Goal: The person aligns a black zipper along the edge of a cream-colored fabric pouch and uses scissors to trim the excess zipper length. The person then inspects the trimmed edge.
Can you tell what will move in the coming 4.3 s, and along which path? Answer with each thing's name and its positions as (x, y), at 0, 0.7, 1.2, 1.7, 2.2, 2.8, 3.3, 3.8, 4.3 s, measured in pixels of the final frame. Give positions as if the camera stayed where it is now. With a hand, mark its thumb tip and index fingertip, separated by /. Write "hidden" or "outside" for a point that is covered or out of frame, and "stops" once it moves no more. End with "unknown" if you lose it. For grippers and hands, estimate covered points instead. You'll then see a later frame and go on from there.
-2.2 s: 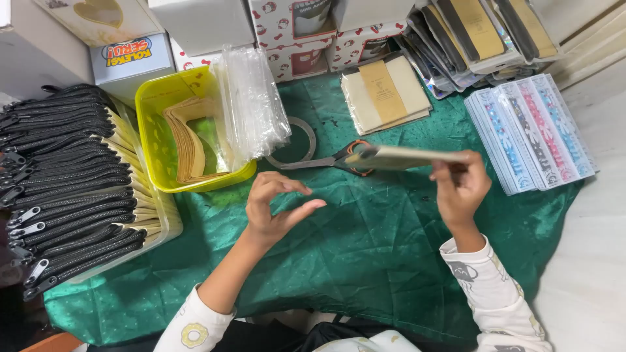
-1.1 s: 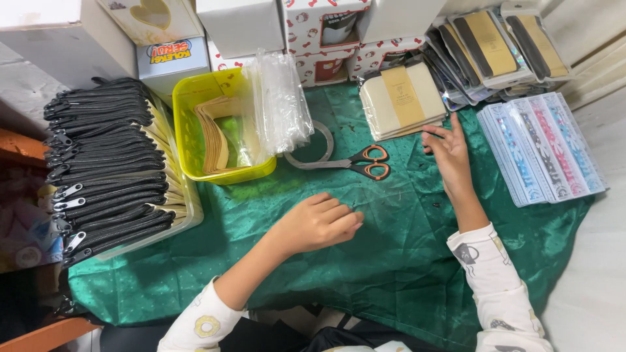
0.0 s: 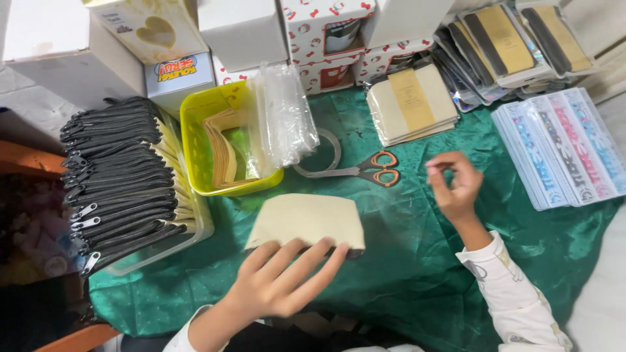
cream fabric pouch with black zipper: (306, 225) (376, 197) (391, 177) (404, 173) (385, 146) (392, 144) (396, 151) (395, 153) (392, 155)
left hand: (337, 257)/(340, 247) (384, 192)/(394, 186) (370, 194)/(355, 173) (366, 195)/(363, 192) (364, 182)/(364, 182) (378, 185)/(381, 182) (375, 190)/(382, 187) (375, 192)/(383, 191) (374, 193)/(383, 194)
right hand: (434, 164)/(431, 164) (388, 218)/(388, 197) (432, 171)/(415, 165) (414, 188)/(448, 177) (378, 196)/(379, 164) (392, 192)/(392, 188) (394, 194)/(383, 191) (392, 194)/(383, 193) (389, 197)/(385, 198)

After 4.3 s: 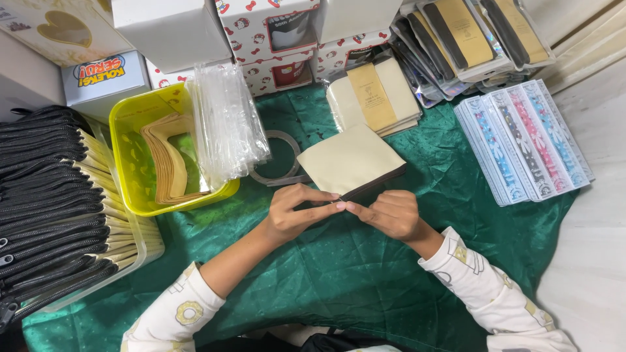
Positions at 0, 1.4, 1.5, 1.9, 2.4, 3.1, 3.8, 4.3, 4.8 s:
left hand: (335, 204)/(344, 206) (333, 211)/(344, 209) (331, 210)/(345, 210) (328, 211)/(343, 210) (331, 210)/(345, 208) (333, 209)/(345, 208) (332, 197)/(336, 194) (322, 191)/(320, 185) (326, 196)/(315, 191)
right hand: (353, 206)/(349, 206) (354, 207)/(347, 208) (355, 207)/(348, 208) (355, 207)/(348, 208) (357, 211)/(347, 205) (354, 209)/(347, 204) (377, 181)/(382, 180) (398, 165)/(402, 170) (392, 182)/(395, 179)

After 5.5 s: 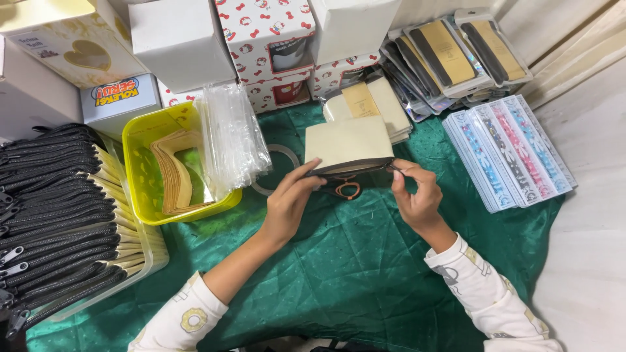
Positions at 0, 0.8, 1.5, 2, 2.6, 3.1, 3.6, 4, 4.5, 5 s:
cream fabric pouch with black zipper: (349, 147) (348, 155) (354, 175) (347, 225) (357, 245) (360, 254) (363, 254) (362, 252) (363, 253) (364, 258)
left hand: (314, 181)/(326, 179) (320, 184)/(315, 164) (307, 178)/(308, 173) (315, 189)/(316, 179) (345, 209)/(345, 199) (340, 214)/(341, 213) (345, 208)/(345, 203) (345, 206)/(347, 203) (342, 205)/(346, 202) (347, 211)/(347, 204)
right hand: (398, 172)/(403, 171) (380, 178)/(386, 178) (410, 176)/(412, 179) (368, 202)/(361, 203) (353, 211)/(355, 206) (357, 202)/(353, 200) (350, 206)/(348, 198) (352, 203)/(348, 198) (356, 198)/(352, 194) (352, 207)/(349, 201)

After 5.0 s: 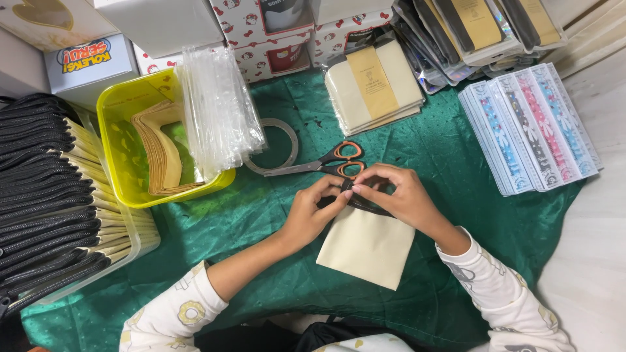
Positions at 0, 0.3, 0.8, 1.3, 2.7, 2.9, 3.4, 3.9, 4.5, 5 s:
cream fabric pouch with black zipper: (367, 244) (366, 245) (365, 245) (364, 241) (352, 203) stops
scissors with black and orange handles: (319, 165) (319, 165) (319, 165) (319, 165) (374, 183) (352, 193) (347, 192) stops
left hand: (350, 194)/(350, 187) (350, 191)/(351, 190) (351, 193)/(353, 189) (346, 189)/(348, 192) (314, 172)/(322, 170) (321, 174)/(327, 174) (321, 170)/(331, 169) stops
right hand: (356, 189)/(352, 183) (360, 184)/(357, 177) (358, 185)/(354, 182) (363, 167)/(351, 153) (383, 204)/(374, 229) (360, 221)/(369, 235) stops

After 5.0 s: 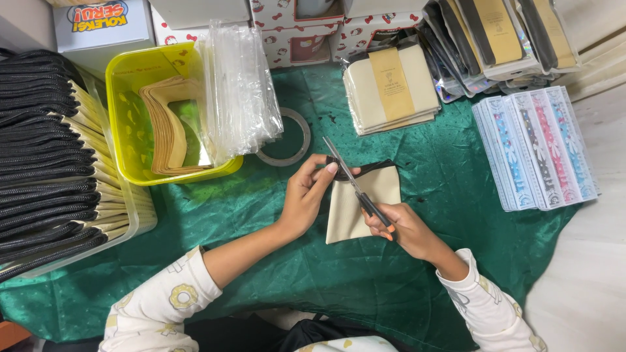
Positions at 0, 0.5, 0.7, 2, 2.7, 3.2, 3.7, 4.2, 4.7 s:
left hand: (334, 164)/(345, 164) (335, 163)/(346, 163) (336, 163)/(345, 165) (334, 165)/(341, 168) (334, 164)/(340, 169) (340, 169)/(343, 163) (344, 174)/(341, 164) (338, 173)/(335, 166) (343, 169)/(339, 162)

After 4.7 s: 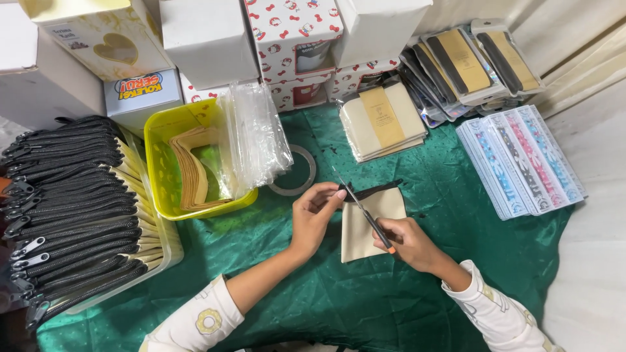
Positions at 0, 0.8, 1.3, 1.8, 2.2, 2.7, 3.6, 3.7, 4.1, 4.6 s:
cream fabric pouch with black zipper: (373, 221) (374, 223) (374, 225) (374, 226) (373, 226) (372, 226) (402, 240) stops
scissors with black and orange handles: (365, 211) (363, 210) (367, 212) (368, 214) (365, 213) (369, 203) (380, 198) stops
right hand: (369, 237)/(384, 248) (377, 234)/(386, 245) (378, 231)/(392, 247) (378, 233)/(394, 247) (377, 232)/(394, 249) (374, 227)/(384, 242) (369, 228)/(370, 221) stops

